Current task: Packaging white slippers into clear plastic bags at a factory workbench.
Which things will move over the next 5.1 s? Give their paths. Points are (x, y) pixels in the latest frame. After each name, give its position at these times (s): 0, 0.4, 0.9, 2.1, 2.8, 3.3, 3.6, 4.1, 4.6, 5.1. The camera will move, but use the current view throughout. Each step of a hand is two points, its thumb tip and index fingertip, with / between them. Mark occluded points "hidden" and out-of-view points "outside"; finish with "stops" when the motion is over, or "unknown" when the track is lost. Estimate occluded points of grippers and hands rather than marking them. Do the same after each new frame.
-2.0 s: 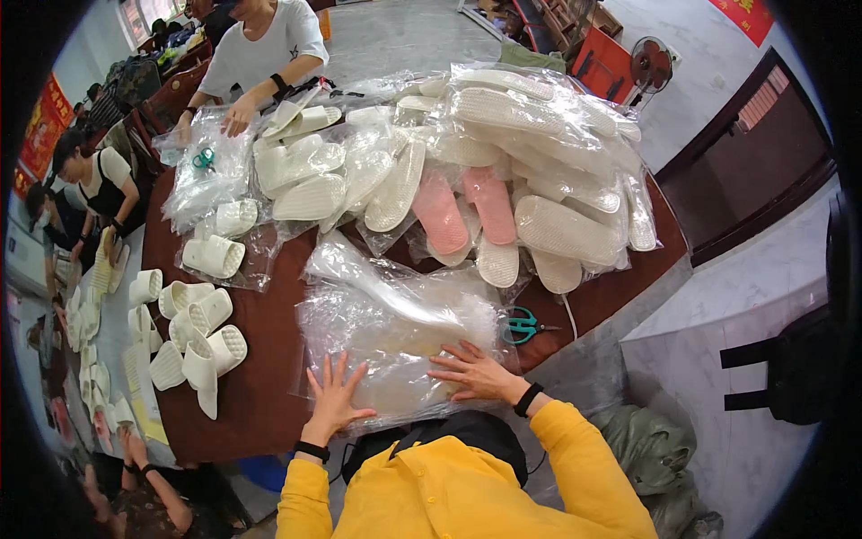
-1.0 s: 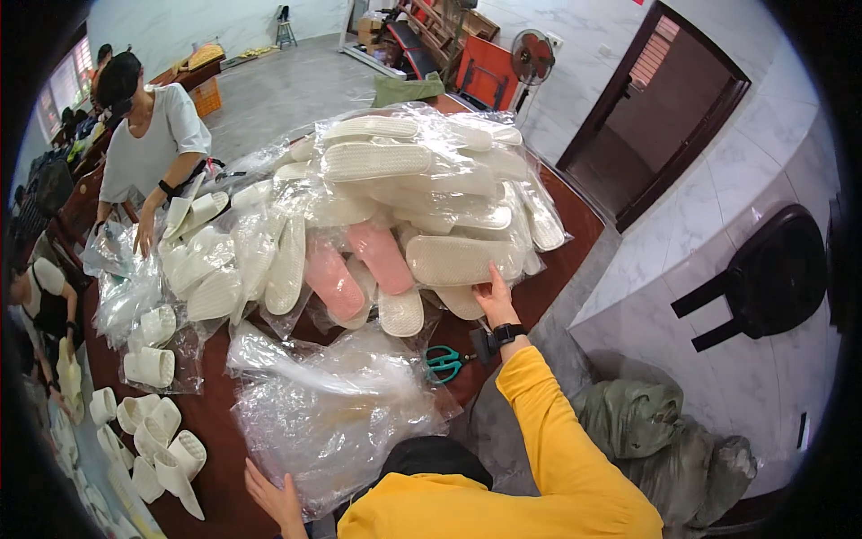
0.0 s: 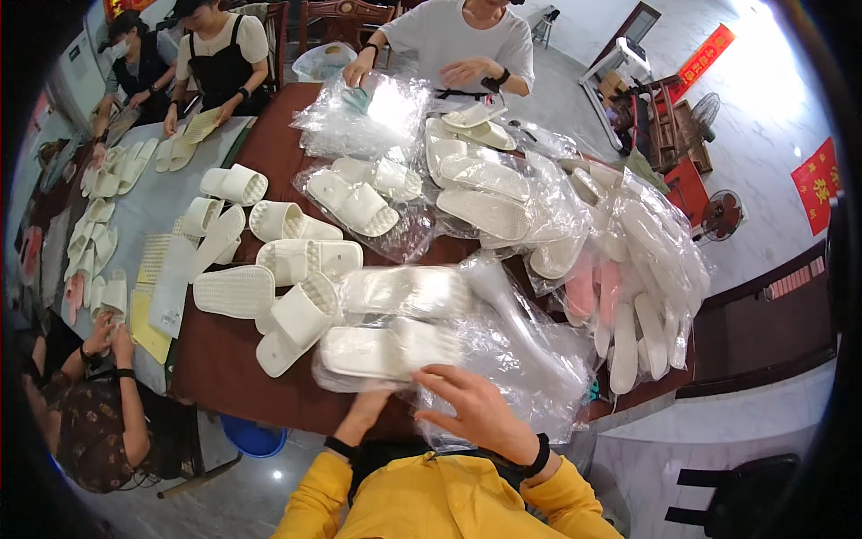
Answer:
white slipper: (401, 290) (388, 291) (354, 312) (283, 290) (276, 282) (275, 277) (275, 277) (339, 312) (348, 294) (347, 293)
white slipper: (391, 350) (369, 343) (326, 366) (303, 348) hidden hidden hidden (391, 385) (357, 378) (344, 369)
clear plastic bag: (393, 326) (378, 321) (342, 343) (306, 340) (363, 215) (486, 347) (499, 367) (521, 370) (507, 371) (513, 377)
left hand: (396, 383)/(401, 367) (349, 365)/(362, 360) (302, 386)/(302, 376) (324, 382)/(301, 357) (260, 322)/(222, 302) (262, 292)/(257, 264) (259, 285)/(246, 256) (371, 378)/(380, 348) (341, 362)/(344, 346) (487, 404)/(500, 372)
right hand: (434, 401)/(433, 364) (451, 311)/(458, 302) (416, 336)/(427, 336) (333, 339)/(302, 305) (517, 254)/(523, 147) (604, 379)/(613, 352) (575, 416)/(592, 379) (603, 389)/(614, 346) (581, 399)/(594, 358) (576, 389)/(591, 364)

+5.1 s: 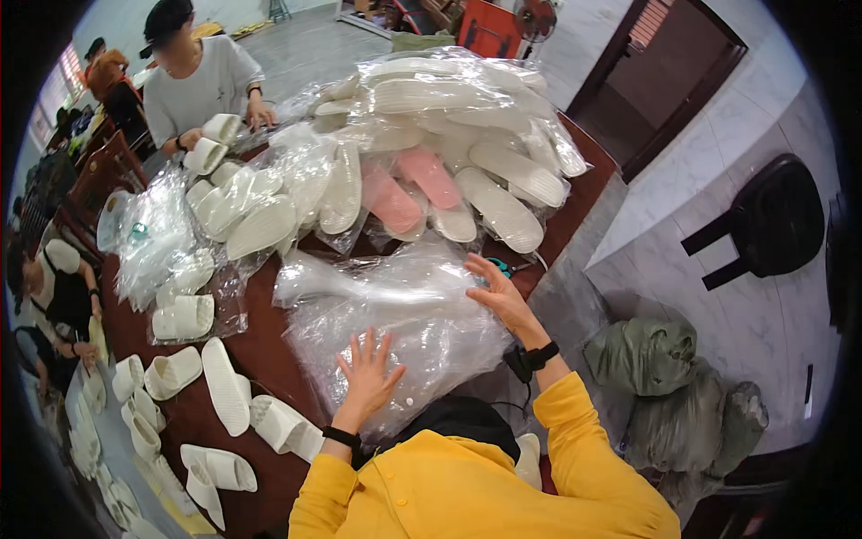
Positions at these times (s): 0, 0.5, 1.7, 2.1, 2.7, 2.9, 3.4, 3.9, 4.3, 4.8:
white slipper: (225, 385) (225, 385) (225, 385) (225, 385) (215, 416) (213, 435) (217, 400) (252, 399) (258, 395) (258, 395)
white slipper: (287, 429) (287, 429) (287, 429) (287, 429) (287, 429) (287, 429) (287, 429) (287, 429) (285, 434) (268, 451)
teal-handled scissors: (502, 268) (502, 268) (502, 268) (499, 266) (515, 259) (536, 258) (566, 266) (291, 353) (264, 370) (291, 381)
left hand: (405, 371)/(391, 336) (395, 376)/(375, 339) (404, 383)/(397, 355) (319, 415)/(309, 395) (213, 439)/(202, 429) (216, 456)/(204, 446) (215, 439)/(205, 429) (227, 440)/(222, 427) (290, 435)/(256, 438) (271, 452)/(252, 436)
right hand: (468, 296)/(471, 257) (495, 315)/(493, 284) (486, 286)/(482, 278) (496, 269)/(501, 260) (510, 267)/(516, 260) (527, 264)/(537, 260) (557, 273)/(567, 254) (300, 376)/(268, 340) (278, 374)/(256, 356) (305, 385)/(286, 368)

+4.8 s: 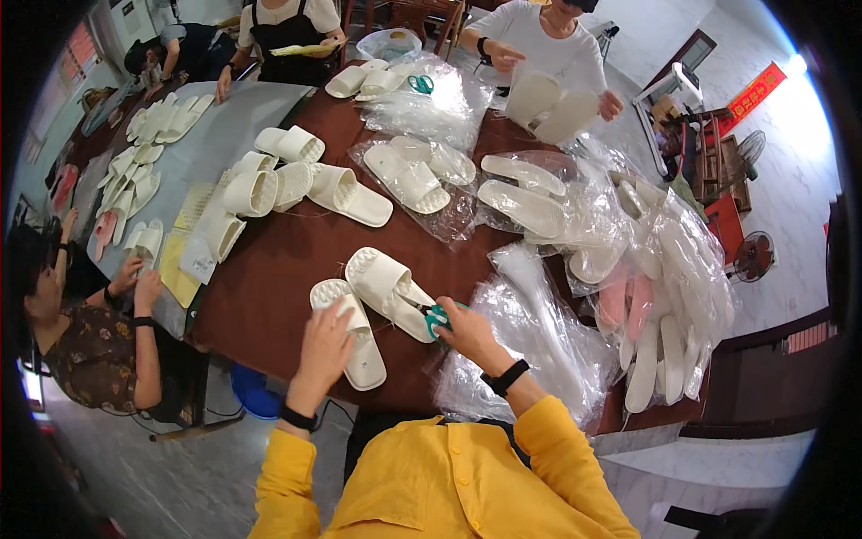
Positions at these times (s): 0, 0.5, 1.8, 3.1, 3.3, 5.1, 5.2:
teal-handled scissors: (431, 315) (436, 359) (437, 325) (596, 403) (587, 384) (573, 373) (573, 373)
left hand: (350, 339)/(353, 313) (381, 353)/(378, 340) (341, 417)/(342, 427) (234, 384)/(232, 378) unknown
right hand: (438, 329)/(442, 305) (427, 366)/(432, 343) (430, 332)/(442, 322) (592, 407)/(603, 396) (574, 384)/(592, 374) (575, 404)/(578, 398) (575, 402)/(577, 399)

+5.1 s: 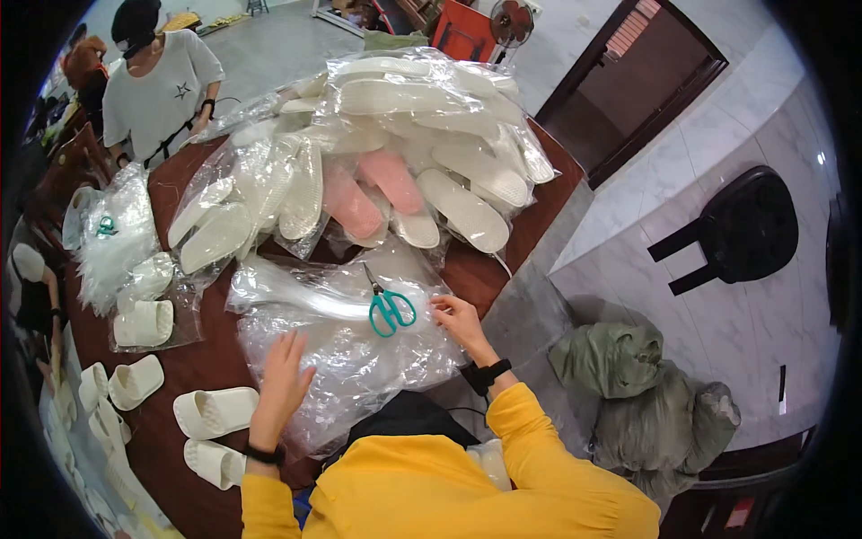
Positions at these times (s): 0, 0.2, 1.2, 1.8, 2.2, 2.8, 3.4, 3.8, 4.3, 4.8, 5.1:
white slipper: (218, 411) (218, 411) (218, 411) (218, 411) (218, 411) (218, 411) (206, 415) (220, 427) (240, 443) stops
white slipper: (215, 464) (215, 464) (215, 464) (215, 464) (215, 464) (215, 464) (218, 470) (221, 468) (222, 466) (226, 468) (245, 463)
thin plastic tie: (432, 307) (433, 308) hidden hidden hidden (224, 395) (202, 387) (186, 396) (196, 381) (195, 452) (215, 446)
left hand: (308, 375)/(301, 342) (332, 351)/(323, 314) (360, 336)/(352, 302) (329, 376)/(307, 340) (281, 483)/(271, 475) (296, 484)/(294, 484) (258, 456)/(261, 461) (262, 458)/(265, 465) (257, 461)/(257, 465) (258, 455)/(240, 456) (275, 451)/(264, 454)
right hand: (433, 312)/(431, 305) (432, 311)/(432, 305) (618, 273)/(618, 263) (385, 312)/(385, 314) (214, 407)/(203, 400) (233, 397)/(228, 395) (219, 385)/(198, 383) (221, 396)/(195, 400) (206, 394)/(199, 386) (209, 445)/(196, 448) (225, 445)/(226, 441)

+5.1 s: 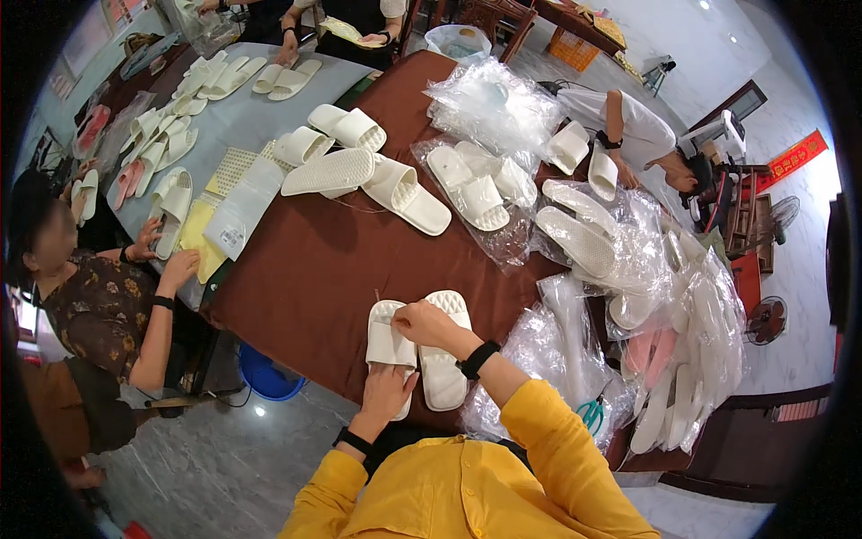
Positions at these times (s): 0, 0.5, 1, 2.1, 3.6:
thin plastic tie: (385, 309) (392, 296) (406, 309) (415, 318) (414, 326)
left hand: (417, 375)/(402, 361) (409, 383)/(404, 374) (401, 323)/(404, 311) (406, 324)/(409, 319) (408, 330)/(409, 327)
right hand: (397, 322)/(396, 319) (392, 307)/(392, 304) (411, 318)/(405, 309) (428, 317)/(427, 309) (422, 328)/(425, 321)

